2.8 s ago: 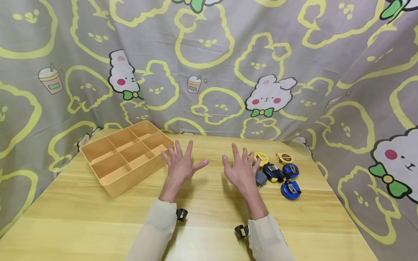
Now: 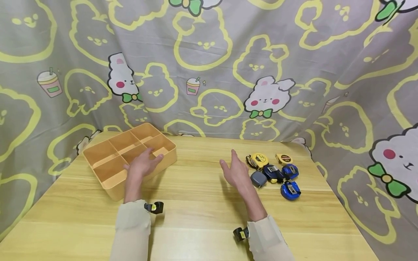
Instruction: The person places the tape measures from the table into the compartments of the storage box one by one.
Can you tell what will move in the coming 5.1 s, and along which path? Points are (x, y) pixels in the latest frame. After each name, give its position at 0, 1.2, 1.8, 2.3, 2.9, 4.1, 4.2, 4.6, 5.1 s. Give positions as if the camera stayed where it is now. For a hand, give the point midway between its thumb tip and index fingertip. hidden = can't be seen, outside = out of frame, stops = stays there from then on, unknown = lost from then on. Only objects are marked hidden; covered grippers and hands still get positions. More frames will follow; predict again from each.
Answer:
orange compartment storage box: (129, 159) (164, 161) (182, 163) (191, 165) stops
left hand: (157, 151) (189, 166) (205, 173) (213, 177) (214, 176) (152, 142) (150, 146) (155, 154) (156, 154)

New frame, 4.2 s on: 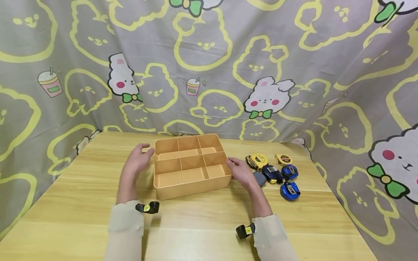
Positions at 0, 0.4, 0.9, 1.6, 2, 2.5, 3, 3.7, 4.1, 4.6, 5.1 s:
orange compartment storage box: (191, 165) (192, 165) (192, 165) (192, 165) (191, 165) (193, 165) (200, 168) (206, 170) (206, 171) (206, 171) (209, 175)
left hand: (150, 146) (155, 154) (156, 154) (156, 156) (156, 155) (157, 154) (166, 154) (172, 155) (172, 155) (172, 155) (174, 159)
right hand: (228, 160) (227, 159) (227, 160) (227, 160) (227, 161) (229, 161) (237, 169) (242, 169) (242, 157) (241, 159) (244, 164)

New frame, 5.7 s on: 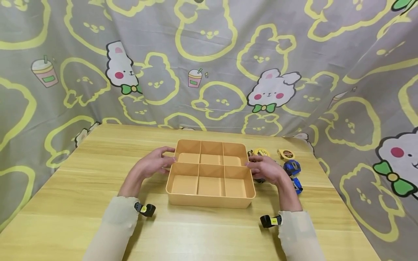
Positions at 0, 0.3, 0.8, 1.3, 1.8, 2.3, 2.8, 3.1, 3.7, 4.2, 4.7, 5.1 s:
right hand: (247, 161) (247, 161) (248, 161) (247, 161) (248, 162) (248, 164) (248, 165) (249, 164) (249, 163) (262, 156) (280, 151) (283, 155)

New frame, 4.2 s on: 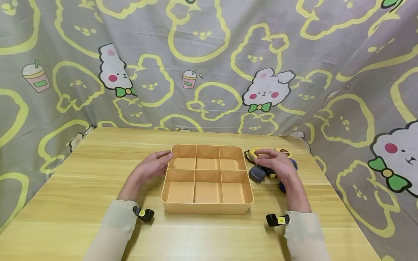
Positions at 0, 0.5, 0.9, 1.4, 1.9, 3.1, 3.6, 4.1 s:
right hand: (258, 156) (275, 150) (279, 154) (264, 157) (255, 168) (257, 175) (255, 175) (251, 173)

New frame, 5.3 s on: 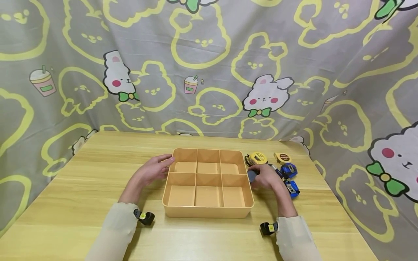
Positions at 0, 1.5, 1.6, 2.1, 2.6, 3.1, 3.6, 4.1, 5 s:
grey tape measure: (253, 176) (252, 157) (250, 158) (239, 152) (225, 145) (204, 145) (192, 148) (185, 153) (184, 159)
right hand: (252, 179) (252, 158) (250, 158) (238, 153) (224, 146) (202, 146) (190, 150) (183, 156) (181, 161)

